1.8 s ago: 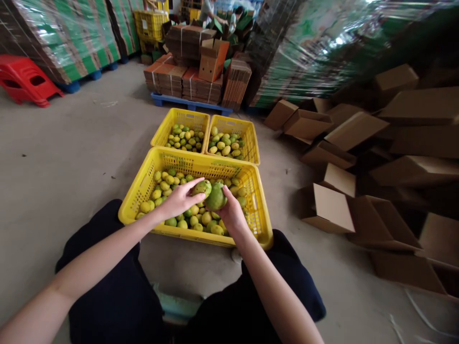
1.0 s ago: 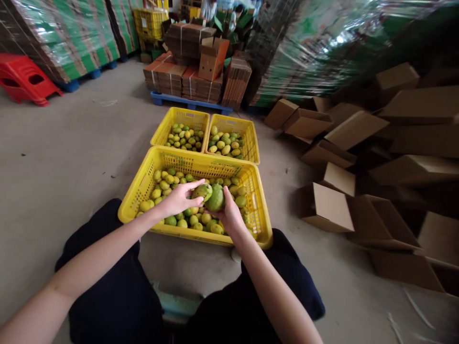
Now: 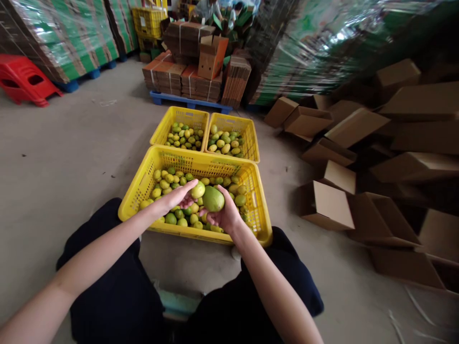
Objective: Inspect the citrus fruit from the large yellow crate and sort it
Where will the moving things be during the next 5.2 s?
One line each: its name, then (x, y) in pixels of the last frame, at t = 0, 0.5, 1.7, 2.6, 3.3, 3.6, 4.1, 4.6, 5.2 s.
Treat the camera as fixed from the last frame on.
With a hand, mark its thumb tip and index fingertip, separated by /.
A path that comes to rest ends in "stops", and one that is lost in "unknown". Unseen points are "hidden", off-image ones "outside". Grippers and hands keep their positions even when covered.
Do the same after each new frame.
small yellow-green lemon: (197, 189) (198, 190) (200, 192) (191, 193) (195, 187) (198, 184) (199, 187) (201, 188) (188, 185)
large smooth green citrus: (213, 199) (214, 199) (216, 201) (212, 198) (217, 194) (217, 188) (220, 190) (219, 193) (224, 191)
left hand: (198, 179)/(195, 202) (199, 181)/(197, 203) (203, 187)/(204, 183) (190, 183)/(197, 190) (194, 183)/(201, 184) (203, 192)/(200, 177) (204, 195)/(199, 178) (202, 190)/(196, 180) (192, 174)/(199, 176)
right hand: (218, 185)/(202, 202) (219, 184)/(208, 195) (219, 186)/(217, 188) (215, 190)/(212, 188) (222, 183)/(214, 186) (214, 190)/(221, 178) (215, 195)/(226, 180) (222, 185)/(218, 185) (232, 179)/(225, 181)

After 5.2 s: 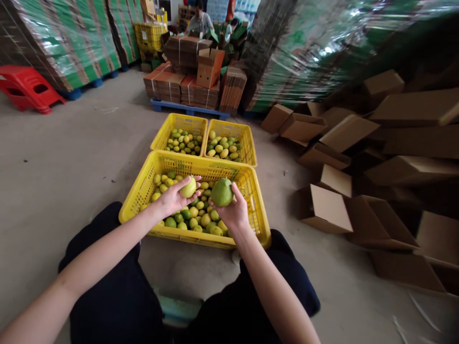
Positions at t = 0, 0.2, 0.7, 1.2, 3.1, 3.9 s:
left hand: (191, 177)/(198, 179) (186, 174)/(191, 183) (186, 182)/(192, 187) (188, 178)/(200, 184) (170, 216)/(169, 221) (168, 215)/(167, 219)

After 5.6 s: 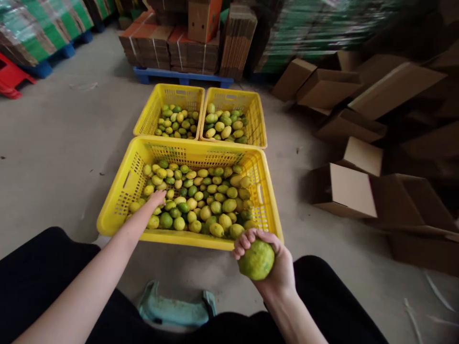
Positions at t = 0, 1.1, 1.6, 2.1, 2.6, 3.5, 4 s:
bumpy green citrus: (256, 260) (241, 252) (207, 236) (196, 228) (196, 220) (200, 233) (202, 232)
left hand: (175, 196)/(171, 196) (177, 200)/(175, 205) (180, 245)/(180, 203) (175, 236)/(171, 207) (160, 226)/(172, 198) (181, 221)/(186, 209) (177, 219)/(181, 219)
right hand: (257, 232)/(255, 240) (244, 230)/(240, 230) (197, 253)/(212, 217) (186, 242)/(203, 211) (205, 236)/(204, 213) (199, 224)/(191, 224) (197, 225)/(197, 220)

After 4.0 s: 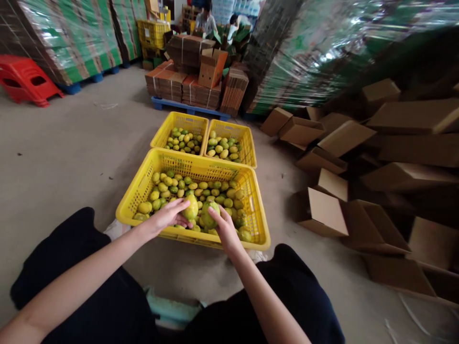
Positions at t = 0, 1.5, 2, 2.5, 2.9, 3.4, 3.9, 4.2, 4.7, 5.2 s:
bumpy green citrus: (210, 215) (207, 207) (207, 219) (201, 212) (185, 200) (189, 207) (185, 208) (179, 201) (178, 196) (193, 196)
yellow lemon: (189, 207) (187, 197) (213, 210) (222, 224) (218, 209) (207, 211) (212, 217) (210, 221) (217, 210) (208, 207)
left hand: (193, 203)/(193, 207) (187, 199)/(191, 196) (207, 217)/(210, 201) (205, 229)/(204, 204) (193, 198)/(193, 193) (200, 219)/(198, 200) (193, 201)/(194, 199) (178, 191)/(187, 191) (181, 181)/(181, 182) (189, 185)/(194, 183)
right hand: (208, 207)/(205, 208) (214, 202)/(209, 198) (208, 215)/(198, 205) (223, 221)/(207, 209) (216, 210)/(215, 204) (198, 218)/(205, 202) (212, 209)/(213, 206) (213, 213)/(205, 211) (221, 193)/(215, 194) (194, 194)/(197, 183)

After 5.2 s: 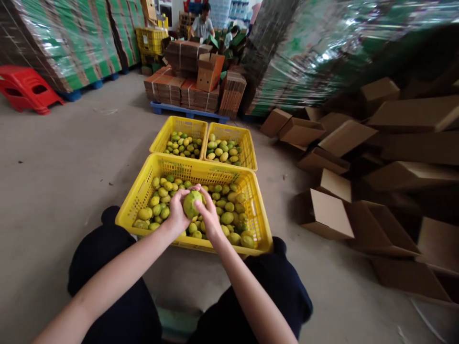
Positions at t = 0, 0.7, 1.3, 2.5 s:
bumpy green citrus: (192, 204) (228, 203) (218, 197) (219, 205)
yellow lemon: (208, 214) (196, 210) (199, 194) (193, 194)
left hand: (188, 192)/(193, 189) (201, 203)/(201, 197) (206, 206)/(204, 185) (192, 185)/(195, 178)
right hand: (193, 201)/(196, 190) (230, 195)/(220, 192) (210, 204)/(222, 189) (225, 195)/(222, 192)

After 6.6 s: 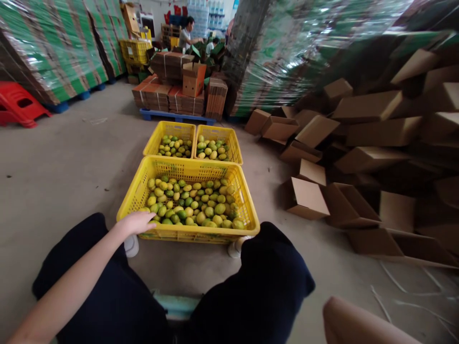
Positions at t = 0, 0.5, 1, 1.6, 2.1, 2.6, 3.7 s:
left hand: (155, 224)/(156, 216) (162, 228)/(163, 220) (157, 208)/(157, 202) (163, 206)/(161, 202) (164, 211)/(161, 206) unknown

